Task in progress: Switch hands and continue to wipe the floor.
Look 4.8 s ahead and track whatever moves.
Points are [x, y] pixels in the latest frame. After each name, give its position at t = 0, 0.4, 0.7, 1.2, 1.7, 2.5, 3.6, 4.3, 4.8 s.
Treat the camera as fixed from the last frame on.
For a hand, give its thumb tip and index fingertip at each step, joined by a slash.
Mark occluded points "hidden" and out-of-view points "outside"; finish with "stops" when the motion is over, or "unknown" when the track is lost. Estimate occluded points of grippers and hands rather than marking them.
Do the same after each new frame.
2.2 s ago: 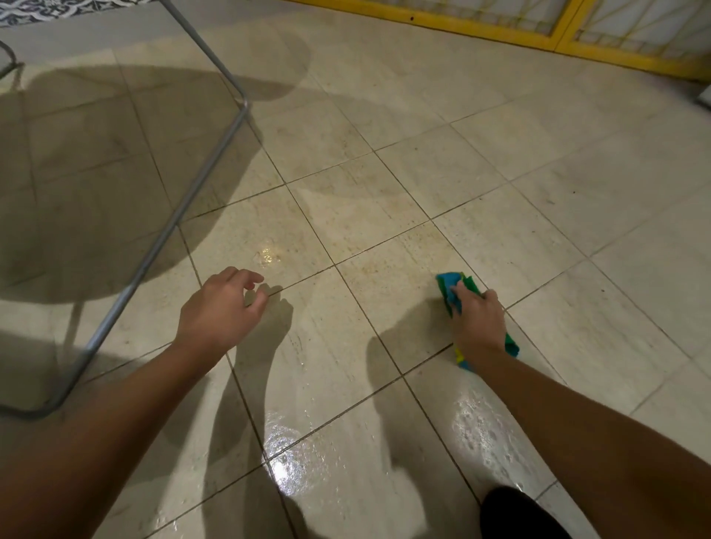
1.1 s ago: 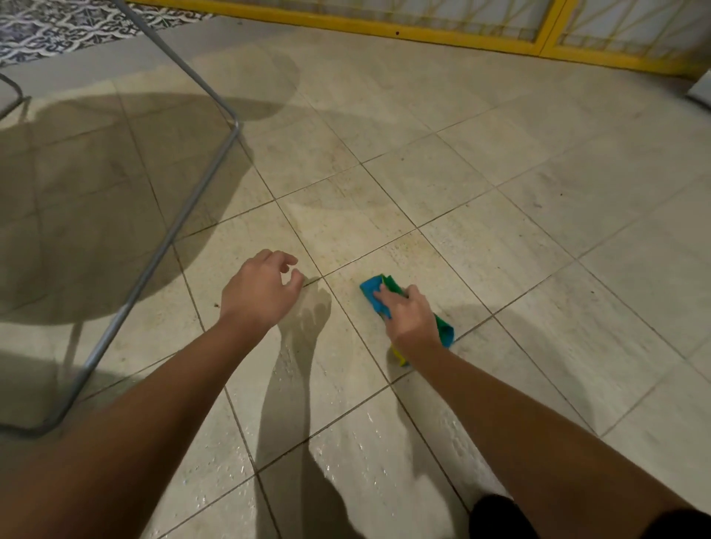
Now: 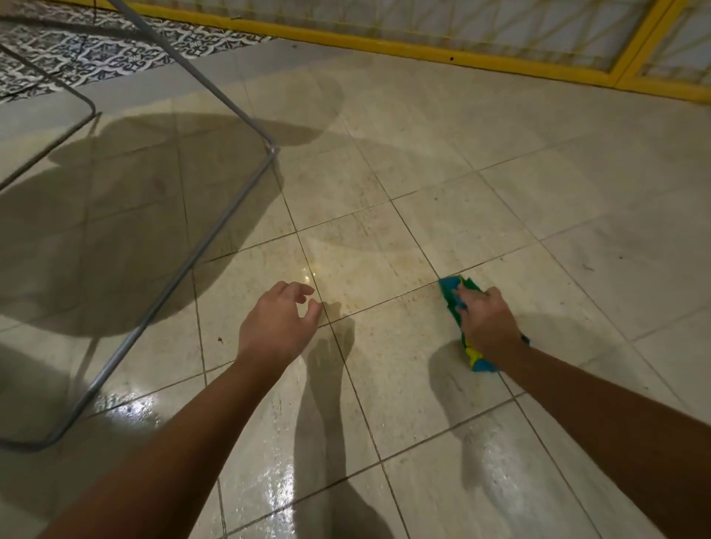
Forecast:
green, blue and yellow cloth: [478, 323] [440, 344] [449, 300] [468, 329] [481, 366] [436, 328] [362, 341] [355, 312] [312, 325]
left hand: [314, 293]/[310, 281] [340, 298]/[335, 288] [330, 296]/[325, 287] [323, 308]/[322, 297] [350, 317]/[347, 304] [312, 298]/[310, 286] [262, 318]/[259, 304] [235, 330]/[236, 318] [227, 338]/[229, 330]
right hand: [465, 306]/[461, 284] [426, 375]/[408, 347] [421, 296]/[416, 273] [448, 322]/[441, 299] [465, 357]/[458, 324] [422, 333]/[407, 307] [359, 367]/[330, 348] [350, 322]/[324, 302] [311, 345]/[282, 328]

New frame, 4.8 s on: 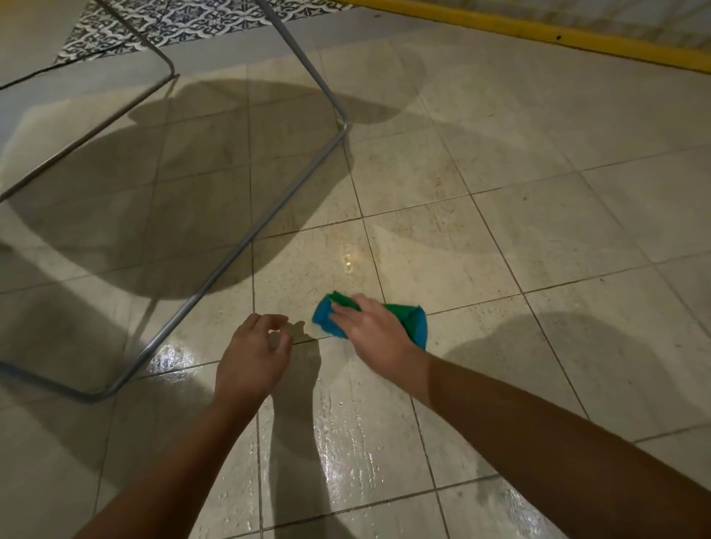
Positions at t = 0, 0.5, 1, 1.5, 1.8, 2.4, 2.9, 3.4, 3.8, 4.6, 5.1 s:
green, blue and yellow cloth: [371, 322] [382, 340] [393, 304] [397, 280] [340, 301] [335, 298] [362, 270] [363, 230] [304, 249] [393, 271] [434, 271]
left hand: [284, 323]/[286, 314] [264, 325]/[268, 318] [254, 311]/[256, 303] [255, 303]/[258, 292] [246, 295]/[248, 282] [226, 284]/[216, 273] [226, 279]/[214, 272] [224, 274]/[222, 264] [224, 276]/[222, 261] [236, 287]/[218, 263] [325, 261]/[305, 226]
right hand: [367, 343]/[339, 320] [373, 358]/[345, 339] [379, 319]/[371, 304] [379, 274]/[372, 258] [337, 334]/[320, 307] [322, 324]/[306, 301] [350, 290]/[337, 270] [341, 221]/[336, 213] [279, 244]/[270, 235] [384, 294]/[366, 271] [411, 265]/[404, 248]

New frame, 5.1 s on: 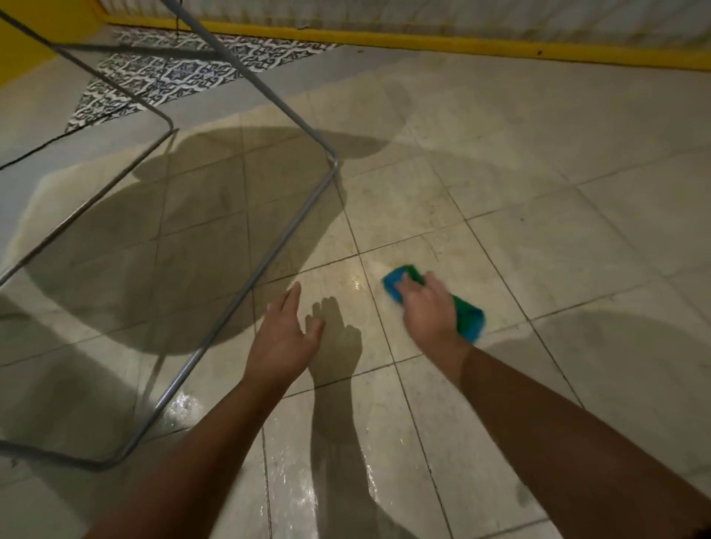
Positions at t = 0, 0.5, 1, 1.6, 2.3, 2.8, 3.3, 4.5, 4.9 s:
green, blue and yellow cloth: [434, 304] [477, 322] [462, 330] [471, 350] [475, 321] [415, 274] [476, 286] [540, 348] [490, 300]
left hand: [321, 311]/[298, 275] [345, 284]/[325, 237] [329, 273]/[323, 230] [332, 269]/[337, 239] [336, 241]/[339, 220] [324, 246]/[328, 222] [322, 247]/[326, 225] [391, 246]/[397, 224] [371, 243]/[377, 221]
right hand: [411, 300]/[402, 282] [452, 320]/[446, 306] [450, 339]/[427, 319] [460, 374]/[442, 337] [457, 334]/[450, 297] [403, 262]/[397, 243] [462, 268]/[464, 247] [513, 346]/[514, 311] [466, 296]/[476, 266]

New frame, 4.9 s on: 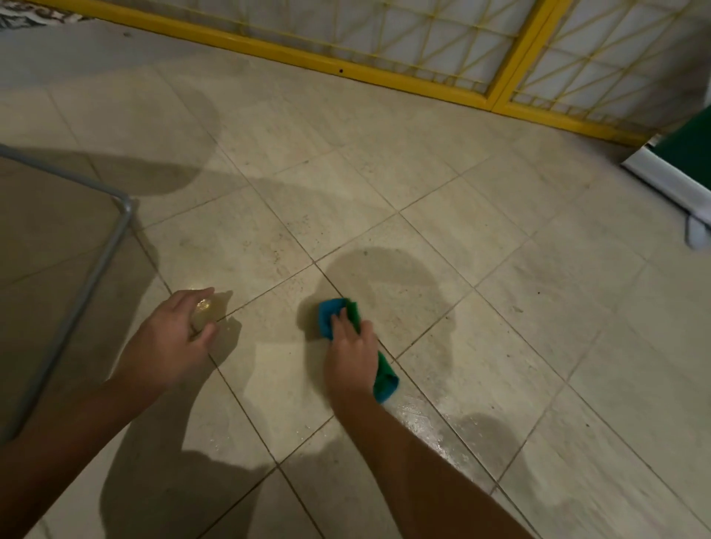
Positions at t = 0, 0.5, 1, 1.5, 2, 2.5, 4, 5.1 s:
green, blue and yellow cloth: [357, 349] [330, 316] [256, 329] [192, 334] [165, 317] [175, 304] [232, 414] [273, 284]
left hand: [210, 326]/[211, 292] [115, 348]/[105, 318] [67, 369]/[62, 337] [35, 375]/[32, 357] [2, 383]/outside outside [74, 358]/[68, 319] [66, 346]/[61, 316]
right hand: [333, 350]/[336, 315] [312, 299]/[310, 275] [243, 346]/[222, 332] [176, 356]/[147, 339] [134, 324]/[120, 314] [150, 298]/[132, 292] [198, 412]/[193, 368] [253, 268]/[246, 248]

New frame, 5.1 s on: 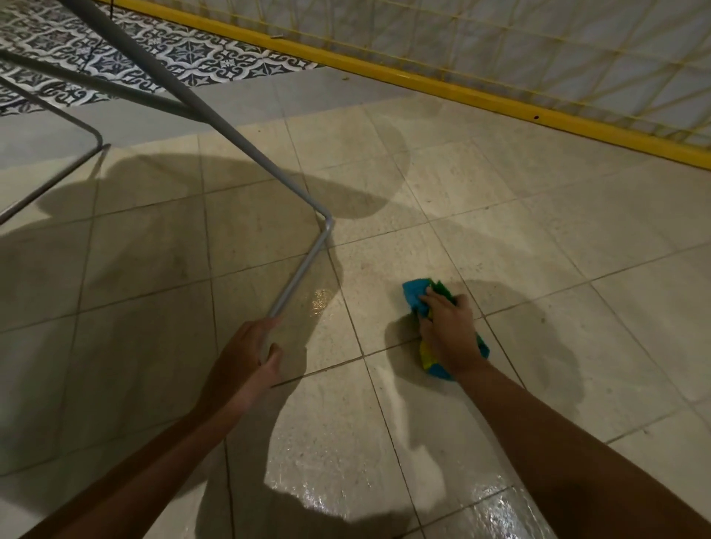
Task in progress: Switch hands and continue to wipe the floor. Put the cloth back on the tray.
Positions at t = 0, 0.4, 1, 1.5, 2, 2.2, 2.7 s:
green, blue and yellow cloth: [443, 329] [374, 390] [400, 435] [423, 306] hidden hidden hidden
left hand: [281, 339]/[279, 312] [272, 339]/[270, 311] [351, 402]/[336, 376] [357, 310]/[380, 321] unknown
right hand: [429, 308]/[424, 286] [344, 416]/[338, 386] [418, 399]/[399, 375] [449, 233]/[420, 161] unknown

